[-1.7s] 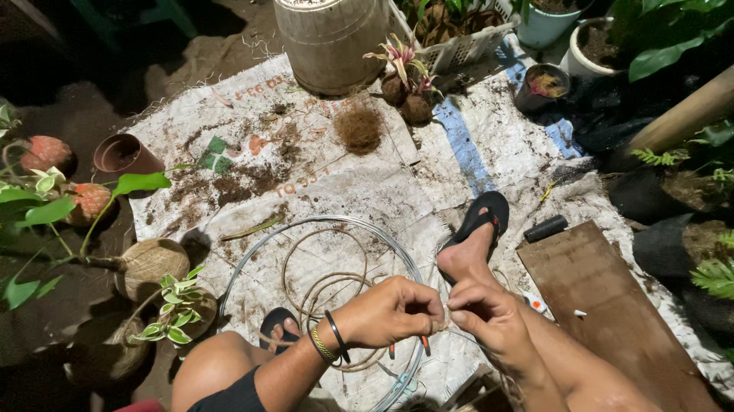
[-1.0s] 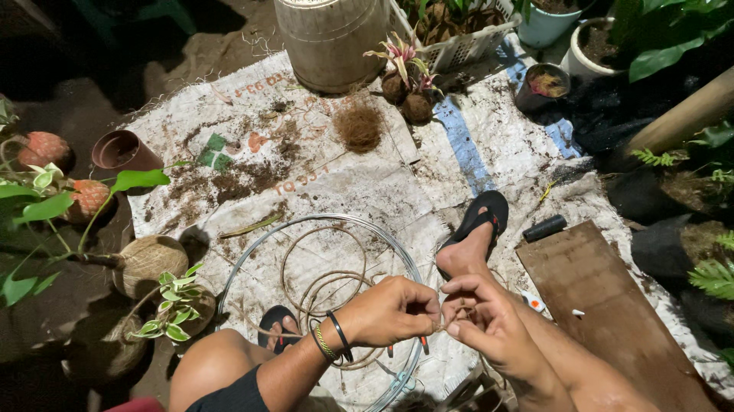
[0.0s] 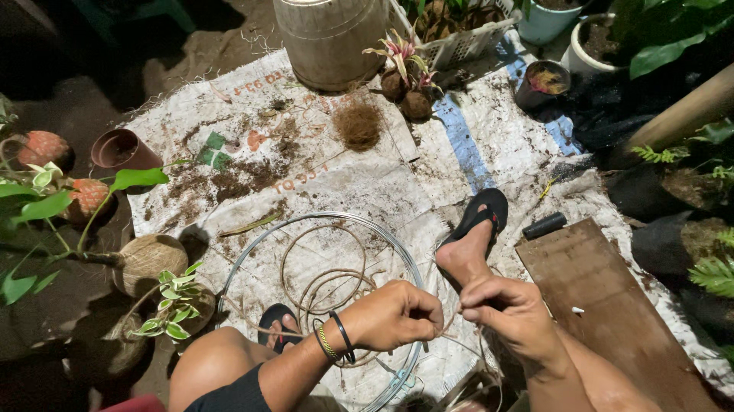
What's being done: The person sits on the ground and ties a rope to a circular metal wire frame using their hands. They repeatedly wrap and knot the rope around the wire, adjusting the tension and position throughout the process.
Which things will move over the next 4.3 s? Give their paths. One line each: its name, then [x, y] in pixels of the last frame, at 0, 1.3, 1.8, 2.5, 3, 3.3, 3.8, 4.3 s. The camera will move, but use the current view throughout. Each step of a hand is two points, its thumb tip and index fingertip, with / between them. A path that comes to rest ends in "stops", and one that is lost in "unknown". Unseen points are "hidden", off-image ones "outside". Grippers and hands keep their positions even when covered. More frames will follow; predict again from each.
thin curved metal wire: [468, 348] [459, 245] [467, 243] [472, 221] [469, 207] [465, 213] [477, 242] [491, 284]
brown jute rope: [451, 320] [419, 274] [437, 280] [450, 244] [443, 238] [433, 245] [456, 283] [451, 281]
left hand: [433, 333]/[433, 333] [367, 231]/[372, 231] [368, 233]/[375, 232] [367, 232]/[376, 229] [365, 223]/[371, 221] [360, 223]/[367, 219] [383, 245]/[390, 244] [403, 275]/[411, 277]
right hand: [468, 316]/[468, 307] [452, 322]/[446, 311] [515, 287]/[457, 281] [471, 307]/[472, 297] [457, 304]/[452, 297] [498, 305]/[493, 296] [440, 351]/[435, 324] [425, 269]/[426, 242]

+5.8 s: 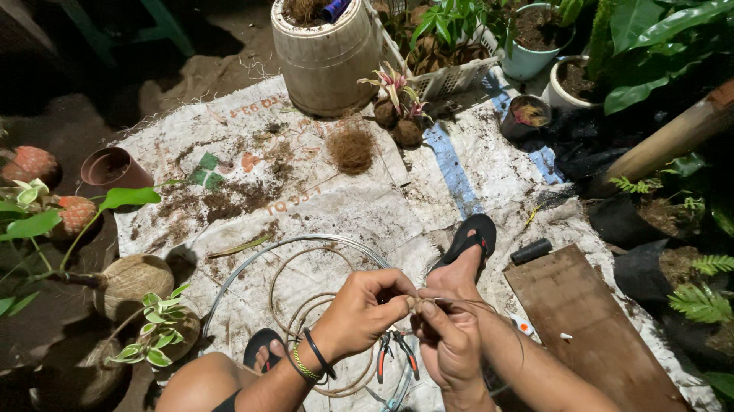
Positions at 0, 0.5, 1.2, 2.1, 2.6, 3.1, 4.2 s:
thin curved metal wire: [487, 309] [473, 295] [461, 288] [451, 340] [455, 342] [468, 337] [444, 331]
brown jute rope: [417, 301] [416, 291] [413, 295] [437, 314] [433, 327] [428, 341] [432, 334]
left hand: [409, 301]/[416, 304] [405, 293]/[406, 295] [404, 297]/[405, 290] [409, 333]/[418, 324] [412, 332]/[421, 329] [411, 317]/[416, 315] [417, 329]/[427, 319]
right hand: [429, 307]/[426, 295] [418, 297]/[414, 288] [417, 318]/[416, 307] [456, 308]/[452, 295] [447, 314]/[442, 314] [425, 372]/[423, 372] [445, 351]/[431, 305]

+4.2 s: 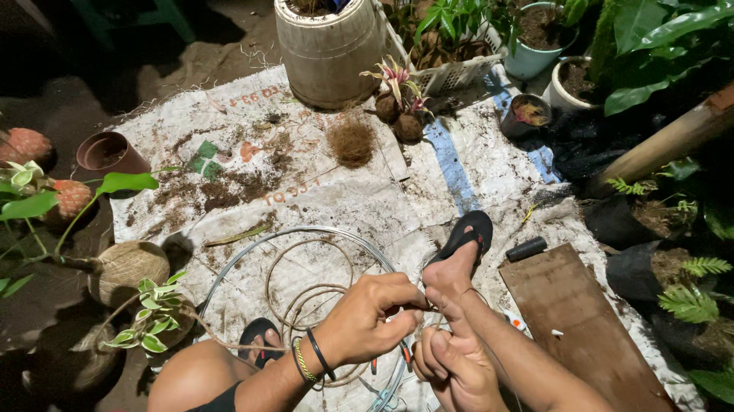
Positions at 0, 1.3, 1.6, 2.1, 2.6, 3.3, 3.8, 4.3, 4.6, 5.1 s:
thin curved metal wire: [442, 320] [436, 305] [440, 345] [429, 356] [437, 355] [442, 372] [450, 382] [452, 385] [450, 385] [442, 378]
brown jute rope: [429, 323] [464, 334] [415, 310] [416, 346] [419, 344] [418, 361] [428, 372] stops
left hand: [415, 318]/[424, 308] [387, 289]/[382, 286] [395, 317]/[393, 318] [413, 348]/[407, 343] [416, 345]/[406, 346] [400, 347]/[415, 361] [407, 375]/[420, 376] [411, 382]/[419, 376] [409, 384]/[423, 380] [413, 366]/[416, 374]
right hand: [441, 340]/[429, 295] [462, 350]/[467, 318] [493, 328]/[504, 300] [417, 359]/[411, 352] [425, 355]/[426, 340] [429, 370]/[427, 354] [436, 390]/[437, 366] [440, 395]/[440, 372] [457, 374]/[448, 351] [450, 386]/[449, 384]

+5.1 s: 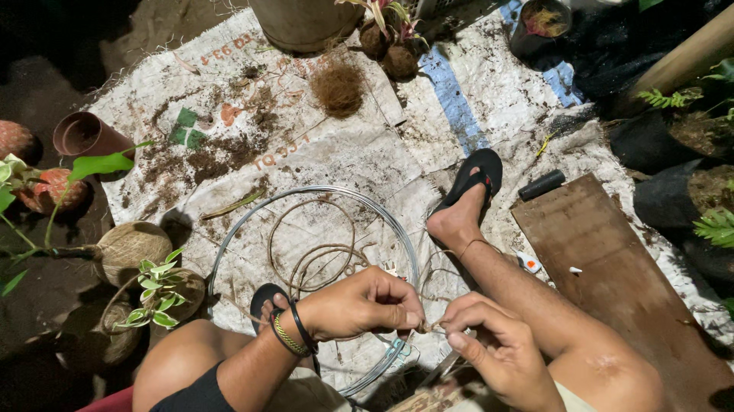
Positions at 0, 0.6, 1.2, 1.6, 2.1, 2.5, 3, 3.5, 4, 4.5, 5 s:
thin curved metal wire: [445, 331] [453, 353] [488, 356] [487, 360] [490, 358] [491, 357] [493, 350] [493, 354] [487, 356] [484, 359] [481, 359]
brown jute rope: [432, 326] [428, 341] [438, 333] [437, 334] [438, 332] [438, 331] [440, 327] [439, 329] [438, 331] [436, 328] [430, 329]
left hand: [413, 321]/[418, 328] [417, 348]/[419, 338] [414, 328]/[431, 332] [416, 329]/[436, 332] [410, 328]/[434, 329] [411, 327]/[436, 330] [413, 322]/[436, 324] [409, 322]/[433, 325] [409, 323]/[433, 329] [440, 345]/[433, 337] [442, 351]/[435, 339]
right hand: [455, 338]/[453, 335] [442, 335]/[436, 347] [445, 355]/[452, 333] [442, 339]/[450, 331] [442, 340]/[451, 331] [445, 341]/[454, 331] [452, 334]/[452, 326] [449, 337]/[453, 327] [441, 338]/[450, 328] stops

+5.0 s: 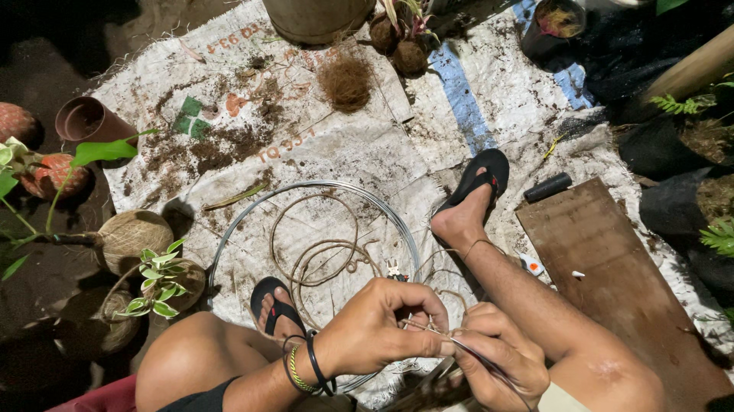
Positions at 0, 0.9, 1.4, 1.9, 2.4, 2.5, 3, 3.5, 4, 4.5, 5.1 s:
thin curved metal wire: [487, 362] [462, 362] [457, 353] [456, 355] [455, 339] [456, 338] [453, 339] [446, 344] [446, 351] [448, 354] [448, 337]
brown jute rope: [436, 330] [435, 347] [441, 343] [444, 347] [443, 330] [443, 327] [442, 333] [439, 340] [441, 347] [443, 352] [441, 334]
left hand: [449, 352]/[441, 340] [440, 363]/[429, 349] [431, 350]/[437, 341] [440, 355]/[430, 343] [429, 336]/[424, 332] [419, 326]/[427, 327] [425, 339]/[426, 337] [428, 344]/[426, 339] [427, 349]/[426, 342] [429, 354]/[427, 344] [414, 338]/[431, 337]
right hand: [445, 344]/[458, 330] [481, 354]/[458, 351] [456, 364]/[452, 352] [455, 361]/[457, 345] [448, 345]/[460, 327] [443, 344]/[462, 332] [434, 345]/[450, 339] [433, 345]/[449, 346] [438, 359]/[449, 355] [444, 365]/[455, 358] [438, 343]/[454, 337]

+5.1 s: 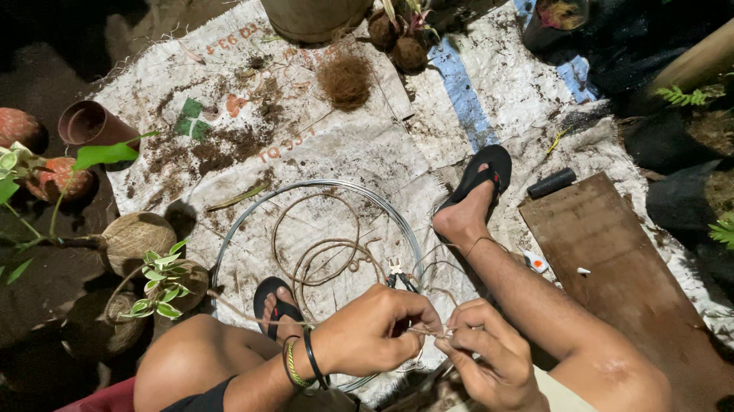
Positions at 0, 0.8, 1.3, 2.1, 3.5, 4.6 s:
thin curved metal wire: [447, 336] [457, 306] [339, 148] [285, 35] hidden [458, 344]
brown jute rope: [440, 334] [446, 305] [524, 277] [169, 233] outside outside
left hand: [414, 338]/[431, 337] [428, 305]/[417, 304] [316, 162]/[309, 166] [228, 127]/[227, 132] [580, 370]/[565, 367] outside
right hand: [437, 343]/[453, 337] [465, 309]/[468, 296] [682, 254]/[687, 252] [319, 173]/[308, 193] [451, 321]/[444, 309] [469, 276]/[464, 278]

